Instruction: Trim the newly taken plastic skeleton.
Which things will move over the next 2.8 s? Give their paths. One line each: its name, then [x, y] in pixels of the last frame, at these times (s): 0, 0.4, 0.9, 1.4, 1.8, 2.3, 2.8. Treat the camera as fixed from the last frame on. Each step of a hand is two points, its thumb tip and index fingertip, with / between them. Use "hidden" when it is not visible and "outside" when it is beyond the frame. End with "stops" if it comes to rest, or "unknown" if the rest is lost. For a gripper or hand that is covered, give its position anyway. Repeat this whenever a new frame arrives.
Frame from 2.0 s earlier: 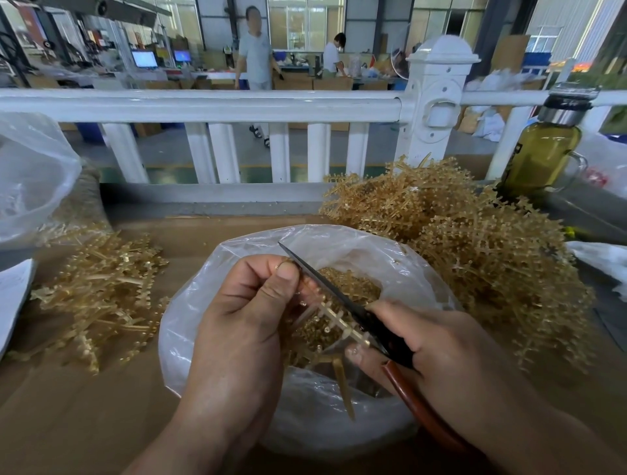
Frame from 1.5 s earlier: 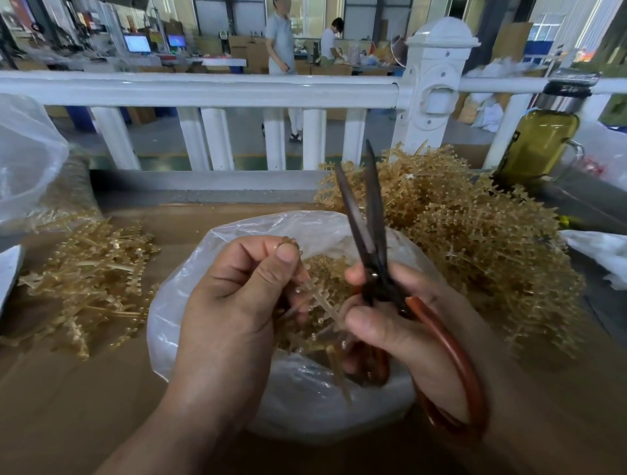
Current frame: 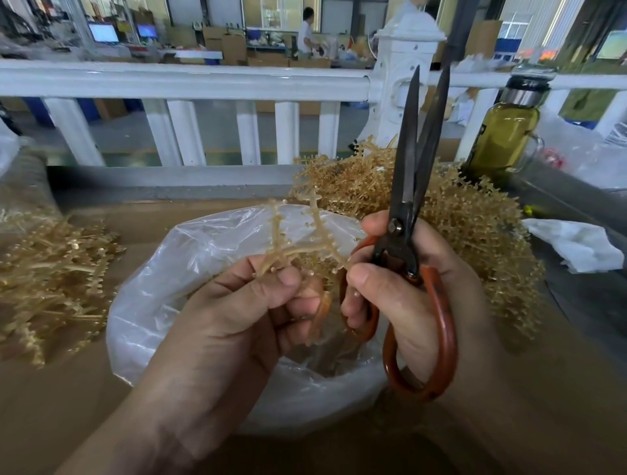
red-handled scissors: [400, 250] [373, 267] [333, 294] [338, 289] [358, 285] [358, 296] [358, 306]
golden plastic branch skeleton: [299, 249] [253, 225] [189, 196] [191, 202] [204, 215] [281, 279] hidden
left hand: [314, 288]/[304, 274] [268, 256]/[265, 258] [214, 217]/[213, 223] [231, 234]/[225, 232] [222, 234]/[231, 248] [297, 296]/[280, 271] [294, 306]/[279, 258]
right hand: [352, 267]/[360, 223] [337, 295]/[336, 244] [315, 351]/[300, 263] [307, 335]/[302, 264] [325, 307]/[343, 259] [327, 310]/[348, 260] [330, 324]/[332, 275]

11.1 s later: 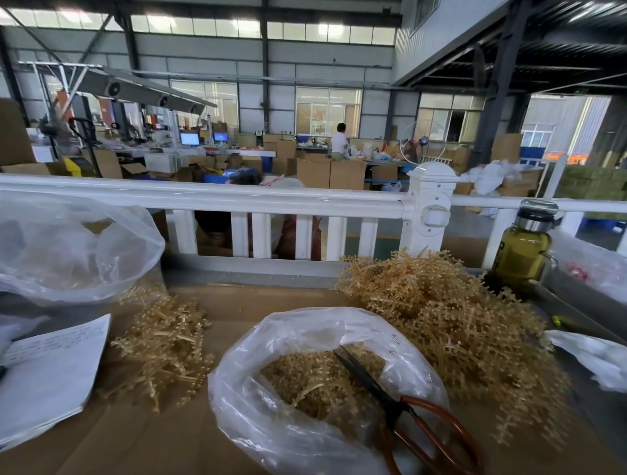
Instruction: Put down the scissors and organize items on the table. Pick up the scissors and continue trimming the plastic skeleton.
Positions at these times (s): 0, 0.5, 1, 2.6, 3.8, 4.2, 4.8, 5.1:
red-handled scissors: [397, 411] [397, 411] [397, 411] hidden [421, 351] [388, 332] [397, 337] [391, 339]
golden plastic branch skeleton: hidden hidden hidden hidden [328, 320] [346, 322] [354, 346] [351, 346]

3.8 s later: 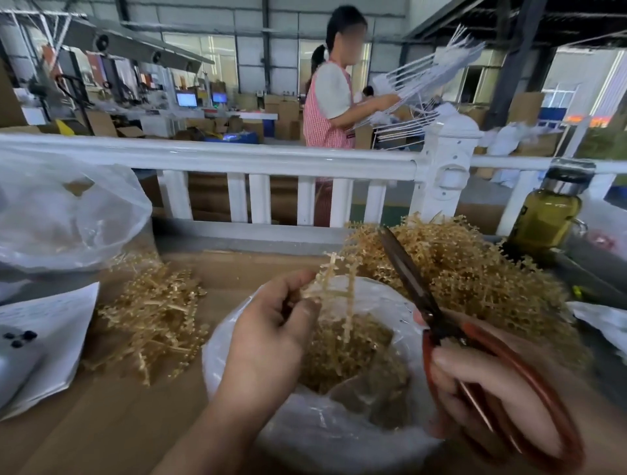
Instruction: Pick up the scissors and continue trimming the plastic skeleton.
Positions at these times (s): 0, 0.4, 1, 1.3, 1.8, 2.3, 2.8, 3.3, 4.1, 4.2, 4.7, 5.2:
red-handled scissors: [446, 333] [403, 307] [413, 313] [407, 315] [420, 309] [428, 310] [432, 312] [409, 350] [393, 364] [395, 365] [398, 368] [401, 368]
golden plastic branch skeleton: [333, 292] [353, 295] [362, 322] [359, 323] [346, 316] [343, 312] [332, 306] [299, 288] [305, 290] [306, 291] [310, 293] [315, 294]
left hand: [309, 298]/[322, 278] [329, 307]/[344, 290] [363, 356]/[361, 342] [371, 350]/[355, 349] [339, 325]/[339, 335] [341, 319]/[333, 327] [325, 311]/[317, 322] [285, 294]/[287, 301] [299, 303]/[295, 303] [294, 305]/[296, 310] [297, 310]/[303, 316] [303, 311]/[301, 312]
right hand: [447, 378]/[400, 317] [380, 312]/[368, 282] [380, 330]/[386, 293] [377, 343]/[384, 296] [390, 348]/[395, 298] [394, 331]/[401, 295] [455, 322]/[395, 291] [383, 371]/[366, 317] [379, 425]/[362, 348] [381, 425]/[363, 350] [378, 414]/[369, 345] [381, 407]/[377, 343]

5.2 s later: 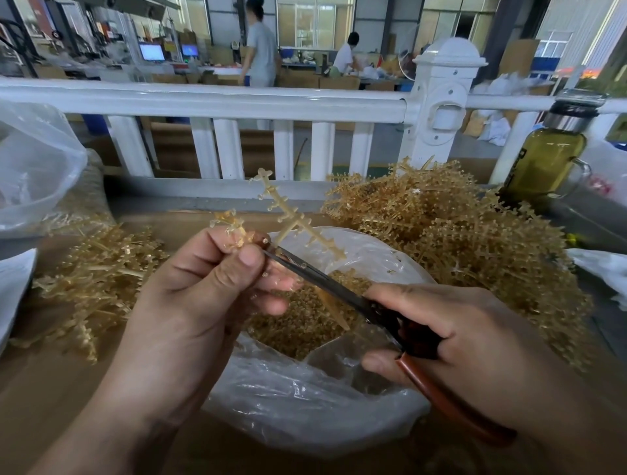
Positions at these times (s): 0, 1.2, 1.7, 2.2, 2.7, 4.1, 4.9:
red-handled scissors: [390, 322] [390, 318] [389, 316] [389, 317] [389, 316] [384, 326] [377, 317]
golden plastic branch skeleton: [276, 235] [270, 236] [261, 236] [267, 245] [262, 241] [261, 248] [254, 236]
right hand: [364, 370]/[360, 296] [367, 359]/[358, 298] [371, 357]/[358, 288] [374, 360]/[359, 291] [372, 358]/[361, 284] [365, 352]/[360, 319] [354, 358]/[351, 304]

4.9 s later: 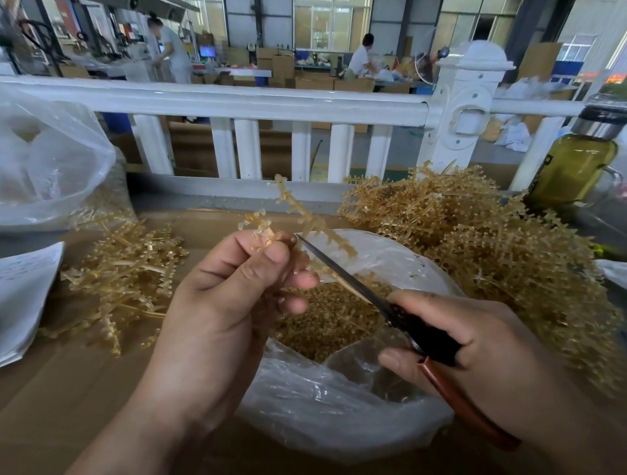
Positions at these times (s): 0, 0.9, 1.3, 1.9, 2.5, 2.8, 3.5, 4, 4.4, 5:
red-handled scissors: [406, 323] [407, 325] [408, 324] [403, 329] [412, 328] [414, 328] [415, 320] [418, 326] [415, 326] [412, 326]
golden plastic branch skeleton: [286, 237] [296, 254] [298, 256] [296, 255] [296, 252] [293, 249] [294, 247] [299, 240] stops
left hand: [295, 251]/[288, 263] [311, 269]/[316, 272] [313, 271]/[317, 283] [307, 270]/[315, 279] [298, 265]/[302, 274] [296, 262]/[301, 272] [293, 265]/[299, 274] [288, 262]/[294, 270] [288, 260]/[292, 270] [289, 264]/[296, 274]
right hand: [382, 363]/[377, 309] [383, 357]/[381, 303] [383, 354]/[378, 307] [379, 366]/[376, 309] [387, 366]/[384, 307] [390, 364]/[390, 325] [396, 357]/[389, 306] [393, 370]/[381, 291] [393, 365]/[386, 300] [390, 364]/[392, 314]

